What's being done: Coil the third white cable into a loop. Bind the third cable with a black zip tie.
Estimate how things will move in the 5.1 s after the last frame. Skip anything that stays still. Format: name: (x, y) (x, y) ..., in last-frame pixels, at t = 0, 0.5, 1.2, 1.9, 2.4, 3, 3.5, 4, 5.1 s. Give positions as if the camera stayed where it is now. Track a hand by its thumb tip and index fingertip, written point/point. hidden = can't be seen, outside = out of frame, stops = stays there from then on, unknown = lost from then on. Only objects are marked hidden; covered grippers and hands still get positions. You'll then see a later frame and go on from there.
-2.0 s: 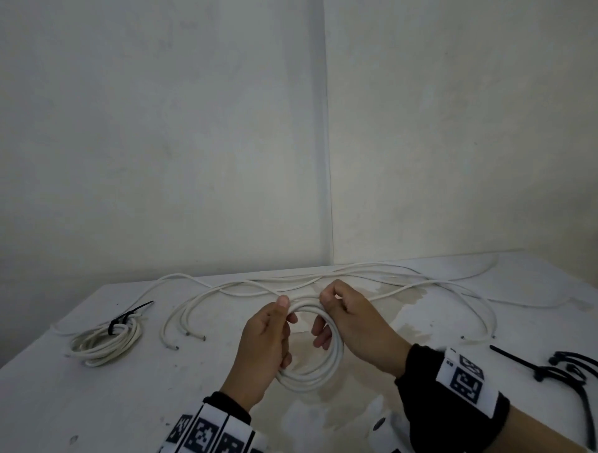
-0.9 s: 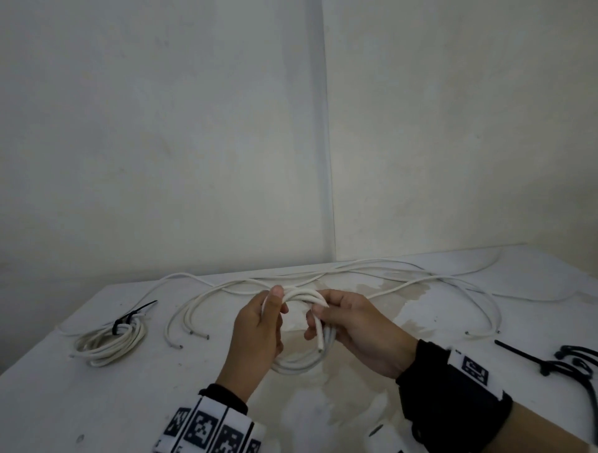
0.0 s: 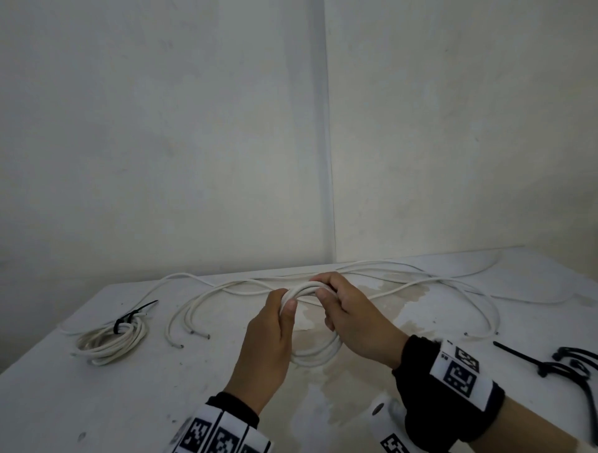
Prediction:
white cable: (311, 324) (316, 328) (340, 335) (403, 341) (426, 342) (410, 338) (369, 331) (328, 334) (327, 343)
black zip tie: (540, 364) (540, 364) (540, 364) (540, 364) (540, 364) (540, 343) (421, 337) (340, 330) (310, 309)
left hand: (292, 299)/(300, 297) (288, 286)/(301, 310) (311, 290)/(322, 323) (389, 306)/(392, 317) (412, 306)/(414, 320) (396, 304)/(397, 318) (354, 300)/(359, 312) (310, 313)/(312, 298) (301, 318)/(316, 312)
right hand: (313, 286)/(304, 285) (326, 280)/(308, 288) (341, 287)/(324, 298) (410, 293)/(394, 309) (543, 354)/(551, 353) (527, 330)/(557, 343) (402, 315)/(398, 314) (346, 333)/(352, 324) (322, 327)/(313, 325)

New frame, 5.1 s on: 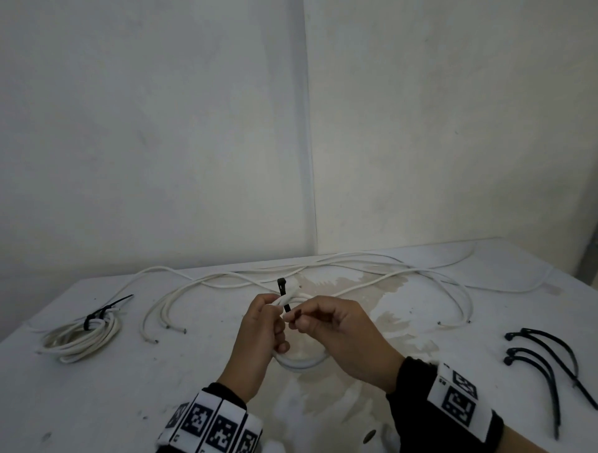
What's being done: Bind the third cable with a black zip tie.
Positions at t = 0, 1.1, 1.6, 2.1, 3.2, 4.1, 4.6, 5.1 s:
white cable: (301, 334) (311, 337) (307, 337) (305, 337) (304, 338) (324, 346) (323, 343) (291, 328)
black zip tie: (285, 301) (298, 300) (292, 299) (289, 299) (295, 295) (321, 268) (330, 251) (289, 262)
left hand: (275, 310)/(290, 304) (285, 282)/(305, 306) (280, 282)/(304, 301) (281, 282)/(298, 305) (294, 288)/(306, 298) (315, 289)/(326, 304) (322, 281)/(332, 299) (286, 276)/(284, 284)
right hand: (295, 319)/(285, 317) (300, 306)/(306, 328) (294, 305)/(300, 327) (292, 302)/(299, 323) (311, 274)/(311, 277) (308, 273)/(322, 287) (320, 253)/(332, 270) (296, 280)/(288, 287)

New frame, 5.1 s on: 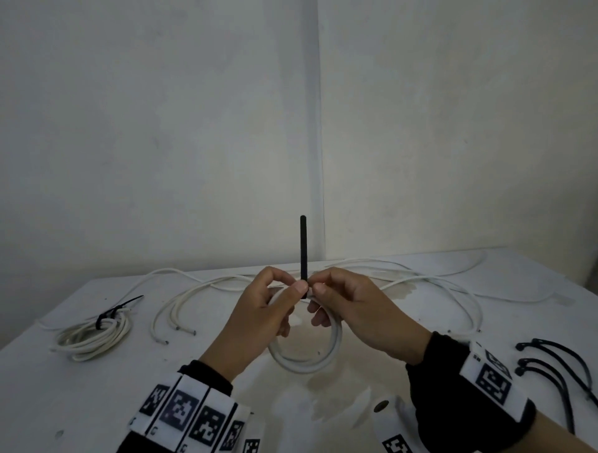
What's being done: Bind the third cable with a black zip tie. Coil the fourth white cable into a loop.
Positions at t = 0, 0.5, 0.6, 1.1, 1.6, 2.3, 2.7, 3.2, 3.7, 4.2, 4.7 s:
white cable: (305, 332) (246, 321) (230, 325) (141, 340) (73, 347) (74, 347) (80, 337) (77, 338) (76, 344) stops
black zip tie: (304, 266) (267, 264) (251, 268) (165, 286) (91, 309) (83, 314) (86, 302) (82, 306) (78, 298) stops
white cable: (386, 287) (386, 287) (386, 287) (386, 287) (386, 287) (386, 287) (386, 287) (386, 287) (386, 287) (386, 287) (239, 267)
left hand: (301, 281)/(298, 288) (226, 308)/(231, 294) (214, 312)/(218, 299) (126, 325)/(131, 318) (53, 337)/(62, 346) (49, 340)/(47, 344) (52, 330)/(50, 331) (50, 341)/(47, 353) (69, 311)/(51, 306) (161, 300)/(159, 300) (157, 306)/(154, 307)
right hand: (311, 284)/(303, 291) (267, 283)/(258, 275) (250, 288)/(233, 288) (176, 318)/(197, 288) (176, 322)/(188, 311) (194, 323)/(203, 313) (201, 327)/(208, 316) (214, 327)/(220, 316) (235, 309)/(248, 296) (251, 293)/(260, 276) (271, 285)/(266, 285)

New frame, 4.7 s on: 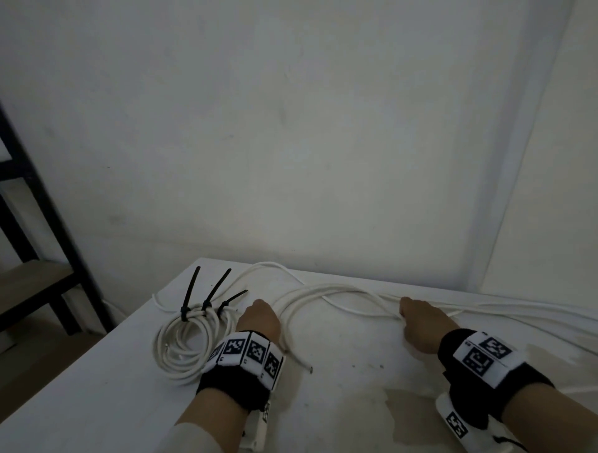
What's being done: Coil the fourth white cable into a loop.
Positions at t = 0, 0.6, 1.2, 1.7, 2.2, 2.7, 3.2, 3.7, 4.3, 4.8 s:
white cable: (404, 316) (407, 353) outside outside outside outside outside outside outside outside
left hand: (264, 316)/(260, 313) (296, 294)/(309, 310) (435, 346)/(464, 379) outside outside outside outside outside outside outside
right hand: (406, 319)/(400, 319) (472, 356)/(455, 336) outside outside outside outside outside outside outside outside

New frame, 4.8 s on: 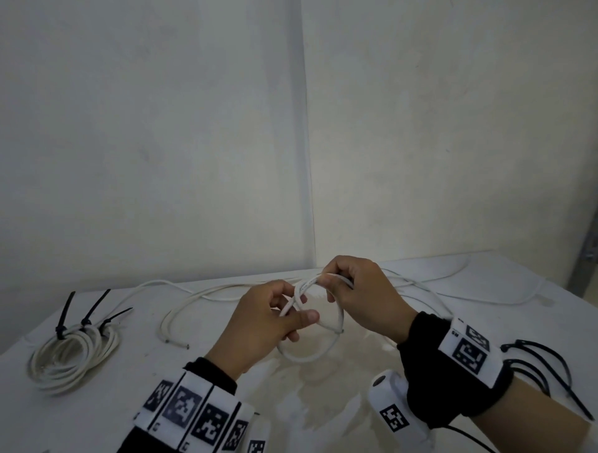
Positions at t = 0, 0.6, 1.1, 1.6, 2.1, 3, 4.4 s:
white cable: (312, 320) (309, 316) (304, 320) (291, 316) (228, 298) (259, 293) (256, 315)
left hand: (319, 311)/(307, 303) (293, 298)/(298, 298) (287, 290)/(287, 307) (273, 284)/(269, 311) (199, 277)/(199, 300) (249, 280)/(248, 304) (243, 281)/(234, 304)
right hand: (316, 273)/(323, 287) (316, 275)/(324, 288) (313, 282)/(321, 294) (307, 277)/(312, 289) (345, 269)/(343, 275) (246, 331)/(244, 335) (280, 274)/(271, 287)

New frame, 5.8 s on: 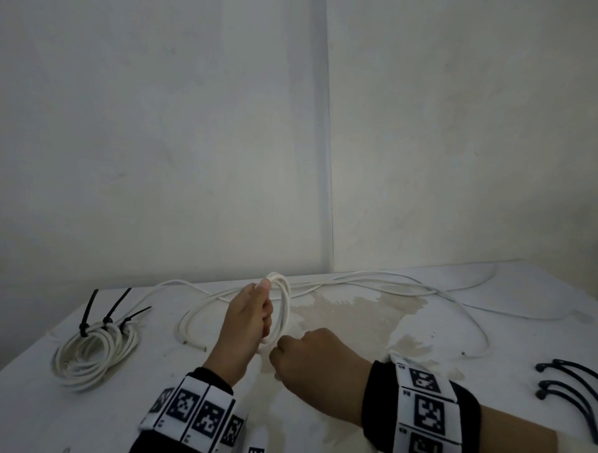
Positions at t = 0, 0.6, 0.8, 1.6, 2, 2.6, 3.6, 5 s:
white cable: (276, 310) (251, 320) (273, 326) (280, 338) (289, 336) (240, 297) (287, 372) (289, 351)
left hand: (263, 280)/(260, 308) (242, 285)/(242, 309) (261, 288)/(259, 312) (268, 294)/(272, 322) (279, 294)/(279, 318) (213, 262)/(215, 284) (293, 333)/(291, 361) (277, 303)/(278, 334)
right hand: (309, 408)/(313, 393) (333, 335)/(333, 317) (307, 311)/(304, 287) (324, 270)/(332, 281) (333, 263)/(337, 276) (338, 339)/(323, 327) (303, 342)/(307, 330) (332, 270)/(331, 276)

